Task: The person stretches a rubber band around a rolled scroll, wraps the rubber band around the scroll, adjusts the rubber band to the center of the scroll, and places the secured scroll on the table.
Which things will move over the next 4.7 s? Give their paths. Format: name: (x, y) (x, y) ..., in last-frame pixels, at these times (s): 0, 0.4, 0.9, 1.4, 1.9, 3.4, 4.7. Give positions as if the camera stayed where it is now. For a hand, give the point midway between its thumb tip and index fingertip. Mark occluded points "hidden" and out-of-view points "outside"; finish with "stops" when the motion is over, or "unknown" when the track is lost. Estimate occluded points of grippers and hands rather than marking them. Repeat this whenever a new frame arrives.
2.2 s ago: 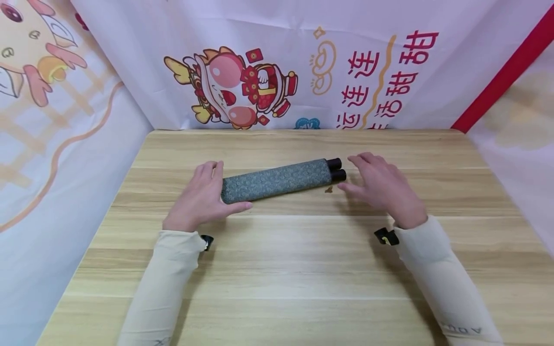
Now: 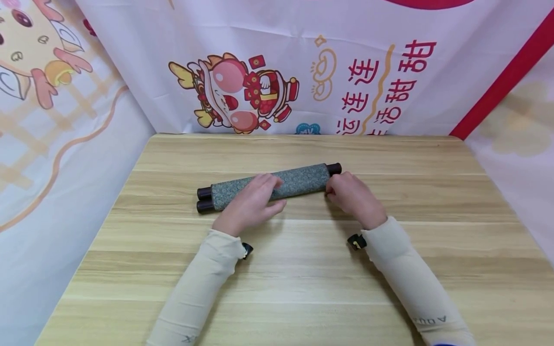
thin tan rubber band: (327, 194) hidden hidden hidden (298, 197) (296, 195) (297, 192)
left hand: (280, 194) (281, 195) (283, 198) (287, 198) (293, 198) (285, 195) (288, 195)
right hand: (323, 197) (327, 196) (316, 195) (305, 194) (296, 199) (298, 194) (299, 191)

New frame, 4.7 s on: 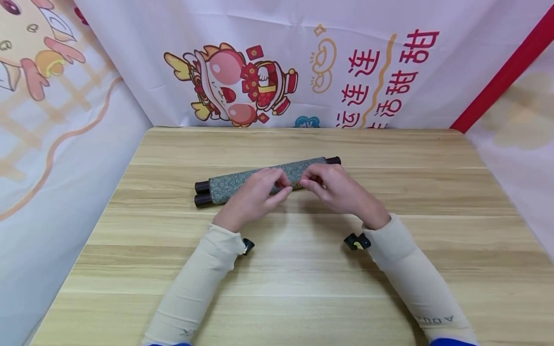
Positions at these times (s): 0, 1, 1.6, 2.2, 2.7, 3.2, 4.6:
thin tan rubber band: (296, 186) (292, 186) (297, 179) (290, 177) (293, 176) (296, 197) (291, 186)
left hand: (286, 189) (283, 187) (276, 184) (258, 178) (266, 183) (287, 188) (249, 191)
right hand: (297, 185) (294, 188) (311, 177) (315, 177) (313, 177) (299, 192) (319, 186)

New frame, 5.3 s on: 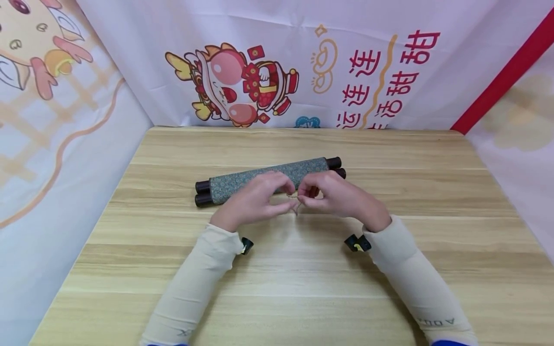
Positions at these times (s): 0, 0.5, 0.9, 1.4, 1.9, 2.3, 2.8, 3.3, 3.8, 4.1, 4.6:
thin tan rubber band: (296, 204) (295, 204) (294, 201) (292, 189) (304, 193) (329, 189) (341, 183) (345, 180) (354, 175) stops
left hand: (289, 200) (290, 199) (287, 194) (276, 187) (281, 189) (285, 188) (287, 178) (294, 174) (303, 175) (304, 180) (301, 170)
right hand: (296, 199) (294, 198) (296, 198) (302, 189) (307, 188) (315, 185) (330, 178) (338, 174) (346, 168) (348, 167) (351, 164)

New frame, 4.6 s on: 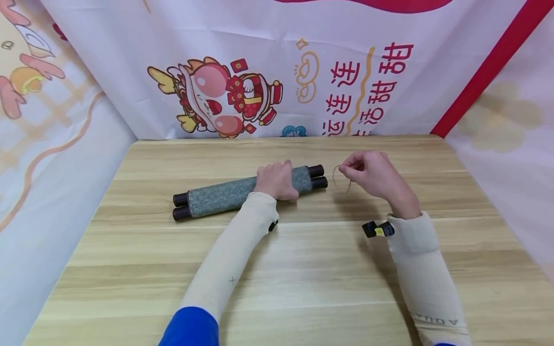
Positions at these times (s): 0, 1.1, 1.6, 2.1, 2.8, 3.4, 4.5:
green patterned rolled scroll: (251, 192) (240, 201) (237, 211) (240, 213) (233, 212) (230, 213) (245, 220)
thin tan rubber band: (341, 179) (331, 181) (327, 185) (321, 189) (317, 190) (312, 192) (317, 200)
left hand: (289, 178) (273, 191) (273, 201) (276, 200) (271, 193) (267, 191) (285, 203)
right hand: (336, 171) (325, 175) (320, 177) (314, 183) (310, 186) stops

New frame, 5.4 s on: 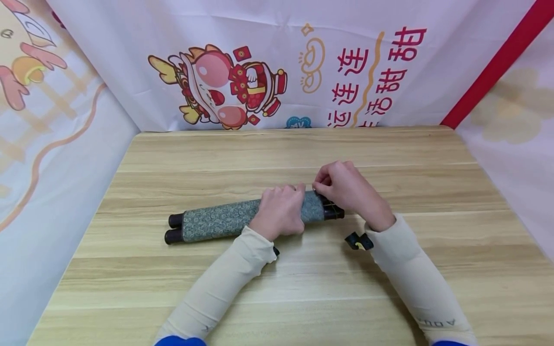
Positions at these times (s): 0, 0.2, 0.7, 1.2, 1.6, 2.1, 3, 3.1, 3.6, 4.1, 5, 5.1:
green patterned rolled scroll: (255, 217) (254, 217) (246, 214) (239, 212) (239, 212) (243, 215) (225, 208) (225, 208) (227, 208) (226, 208) (217, 206) (217, 206)
thin tan rubber band: (325, 203) (323, 202) (307, 193) (301, 188) (300, 189) (300, 191) (285, 180) (285, 180) (284, 181) (277, 184) stops
left hand: (293, 207) (292, 206) (288, 196) (280, 190) (282, 190) (285, 196) (265, 178) (265, 178) (266, 179) (269, 179) (259, 176) (261, 178)
right hand: (310, 187) (308, 188) (302, 189) (298, 193) (297, 194) (297, 189) (291, 199) (290, 199) (286, 193) (278, 196) (279, 203) (281, 204)

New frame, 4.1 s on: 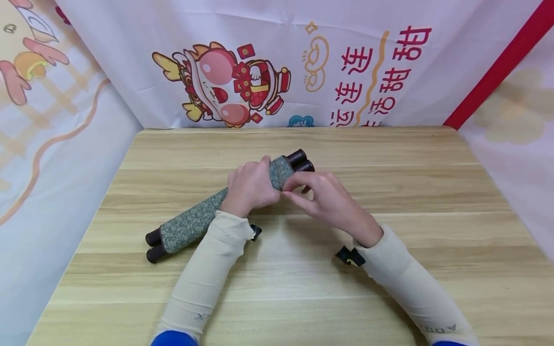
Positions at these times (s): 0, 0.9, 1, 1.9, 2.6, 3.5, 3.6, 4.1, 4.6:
green patterned rolled scroll: (229, 206) (220, 204) (220, 204) (220, 205) (224, 203) (245, 205) (246, 204) (248, 201) (249, 199)
thin tan rubber band: (280, 183) (282, 181) (283, 181) (273, 177) (277, 169) (293, 181) (293, 182) (295, 187) hidden
left hand: (272, 177) (262, 174) (264, 176) (264, 171) (267, 158) (283, 172) (286, 175) (289, 177) (302, 184)
right hand: (281, 195) (282, 202) (283, 202) (280, 208) (297, 198) (307, 165) (306, 169) (311, 173) (311, 162)

